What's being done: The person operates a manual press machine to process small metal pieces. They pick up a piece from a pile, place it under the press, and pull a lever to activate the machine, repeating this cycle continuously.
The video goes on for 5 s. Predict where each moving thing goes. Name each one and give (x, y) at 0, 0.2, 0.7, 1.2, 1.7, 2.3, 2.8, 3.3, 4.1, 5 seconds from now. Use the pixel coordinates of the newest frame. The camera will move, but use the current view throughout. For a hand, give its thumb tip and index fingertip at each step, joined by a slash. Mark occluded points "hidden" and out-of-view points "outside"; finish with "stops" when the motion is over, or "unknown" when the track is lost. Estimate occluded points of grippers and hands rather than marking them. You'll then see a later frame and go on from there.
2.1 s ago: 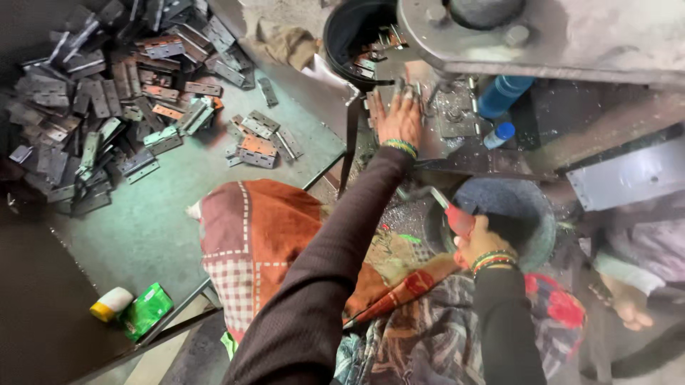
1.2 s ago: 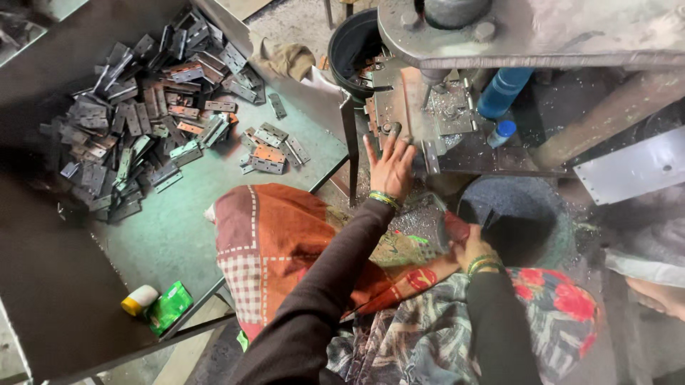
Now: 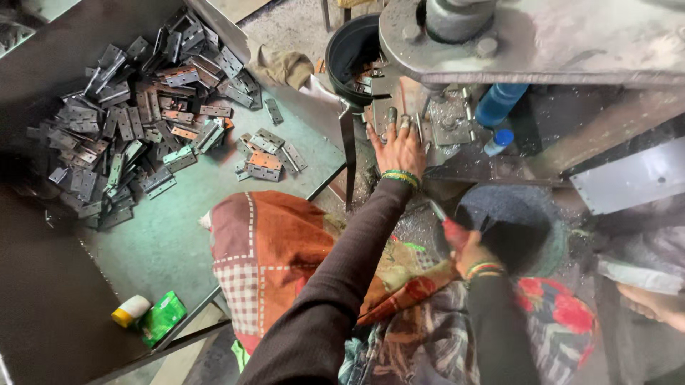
grey metal hinge: (412, 128) (411, 117) (400, 126) (398, 113) (399, 97) hidden hidden hidden hidden hidden
dark metal hinge: hidden hidden hidden hidden hidden (264, 160) (274, 155) (373, 179) (398, 150) (402, 138)
left hand: (414, 142)/(410, 119) (413, 145)/(412, 122) (392, 142)/(398, 115) (397, 129)/(398, 108) (402, 141)/(406, 114) (319, 185)/(331, 172) (294, 159)/(297, 157) (365, 181)/(370, 172) (411, 165)/(404, 150) (404, 149)/(404, 129)
right hand: (451, 246)/(472, 231) (446, 247)/(466, 235) (445, 261)/(467, 237) (447, 253)/(464, 234) (452, 255)/(472, 240) (456, 257)/(477, 239) (452, 254)/(472, 237) (448, 255)/(465, 238) (444, 259)/(466, 240) (458, 254)/(477, 240)

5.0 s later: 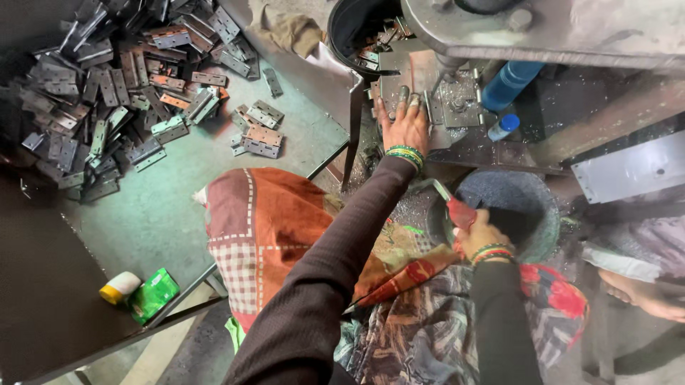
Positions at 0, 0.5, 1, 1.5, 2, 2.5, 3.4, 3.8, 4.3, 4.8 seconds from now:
red-handled press lever: (460, 214) (458, 211) (458, 218) (450, 220) (451, 213) (462, 224) (450, 210) (445, 210) (458, 216) (455, 216)
dark metal hinge: (421, 110) (420, 110) (425, 112) (416, 110) (424, 86) (435, 83) hidden hidden hidden hidden
copper-tinted metal hinge: hidden hidden hidden hidden hidden hidden (446, 131) (441, 120) stops
left hand: (419, 123)/(420, 101) (418, 127)/(419, 107) (419, 127)/(420, 107) (416, 123)/(418, 103) (417, 114)/(422, 94) (427, 95)/(427, 79) (449, 139)/(451, 128) (437, 138)/(436, 114) (420, 131)/(427, 109) (425, 147)/(426, 121)
right hand: (459, 234)/(478, 221) (457, 234)/(480, 222) (455, 237)/(477, 222) (446, 233)/(468, 210) (446, 237)/(470, 217) (456, 231)/(477, 219) (449, 231)/(463, 213) (446, 229)/(463, 213) (457, 232)/(475, 216) (451, 233)/(469, 221)

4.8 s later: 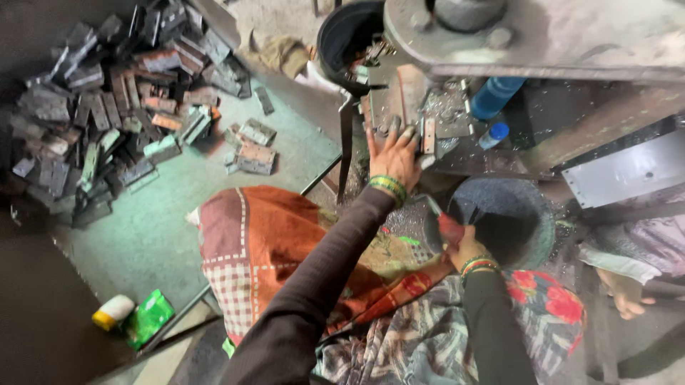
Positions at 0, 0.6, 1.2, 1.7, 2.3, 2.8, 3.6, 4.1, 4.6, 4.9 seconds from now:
copper-tinted metal hinge: (426, 136) (412, 118) (412, 114) (406, 116) (412, 91) (400, 101) hidden hidden hidden hidden
rusty orange metal hinge: (256, 159) (256, 159) (256, 159) (256, 159) (256, 159) (256, 159) (261, 160) (279, 149) (337, 165) (413, 137)
left hand: (414, 163)/(414, 138) (411, 135)/(411, 119) (408, 140)/(413, 122) (401, 130)/(404, 108) (407, 126)/(409, 106) (420, 131)/(407, 104) (248, 147)/(242, 141) (272, 154)/(270, 140) (346, 175)/(334, 162) (428, 156)/(435, 143)

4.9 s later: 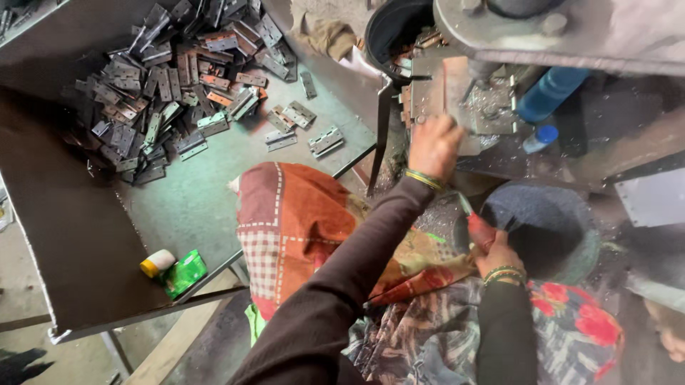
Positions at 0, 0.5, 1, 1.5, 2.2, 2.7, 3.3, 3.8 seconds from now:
red-handled press lever: (481, 232) (478, 231) (473, 228) (469, 230) (471, 230) (480, 223) (474, 217) (468, 222)
rusty orange metal hinge: (447, 123) (446, 129) (439, 114) (434, 111) (443, 98) hidden hidden hidden
left hand: (461, 144)/(469, 132) (451, 147)/(449, 122) (449, 142)/(445, 118) (443, 129)/(444, 108) (436, 119)/(445, 96) (446, 110)/(448, 97) (456, 159)/(459, 141) (445, 125)/(452, 93)
right hand: (475, 247)/(498, 234) (468, 247)/(497, 229) (468, 249)/(488, 231) (457, 251)/(482, 226) (467, 250)/(491, 223) (468, 247)/(490, 228) (475, 243)/(492, 223) (465, 247)/(486, 228)

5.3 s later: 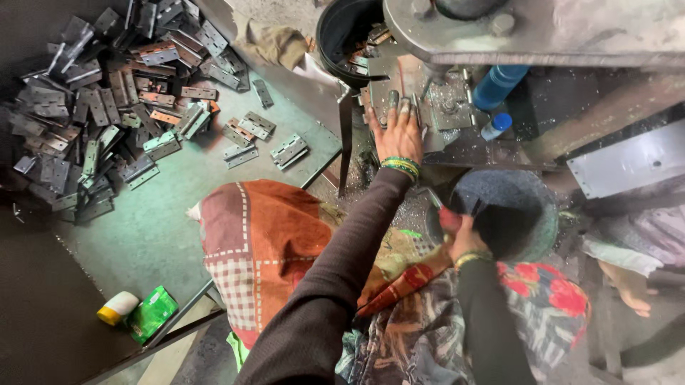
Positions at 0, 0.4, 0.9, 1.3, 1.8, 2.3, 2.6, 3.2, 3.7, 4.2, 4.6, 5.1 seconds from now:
left hand: (411, 126)/(407, 105) (408, 133)/(407, 112) (401, 131)/(405, 112) (416, 130)/(409, 107) (406, 113)/(407, 88) (427, 116)/(414, 85) (384, 168)/(389, 140) (287, 139)/(287, 135) (287, 141)/(287, 136) (291, 136)/(289, 131) (324, 153)/(327, 137) (342, 170)/(350, 157)
right hand: (449, 238)/(466, 211) (456, 233)/(475, 213) (447, 237)/(465, 214) (439, 251)/(459, 224) (444, 242)/(465, 210) (449, 242)/(469, 217) (448, 238)/(467, 215) (451, 235)/(470, 213) (448, 234)/(468, 213) (447, 234)/(464, 213) stops

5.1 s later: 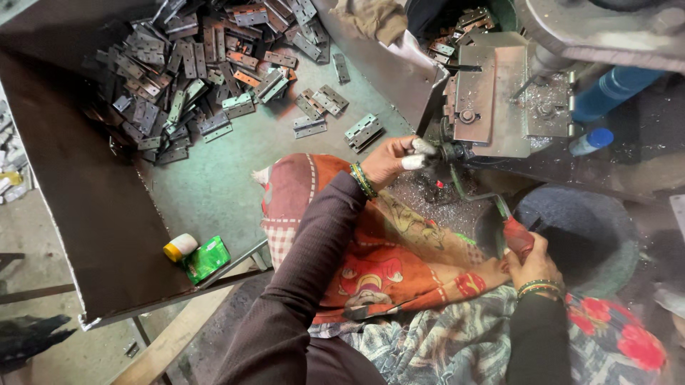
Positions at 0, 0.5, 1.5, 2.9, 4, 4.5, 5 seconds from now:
silver metal hinge: (364, 132) (364, 132) (369, 126) (375, 126) (371, 126) (372, 130) (508, 137)
left hand: (422, 163)/(433, 152) (426, 164)/(436, 157) (362, 125)/(361, 120) (378, 138)/(367, 119) (357, 122)/(358, 115) (365, 132)/(367, 125) (513, 145)/(485, 120)

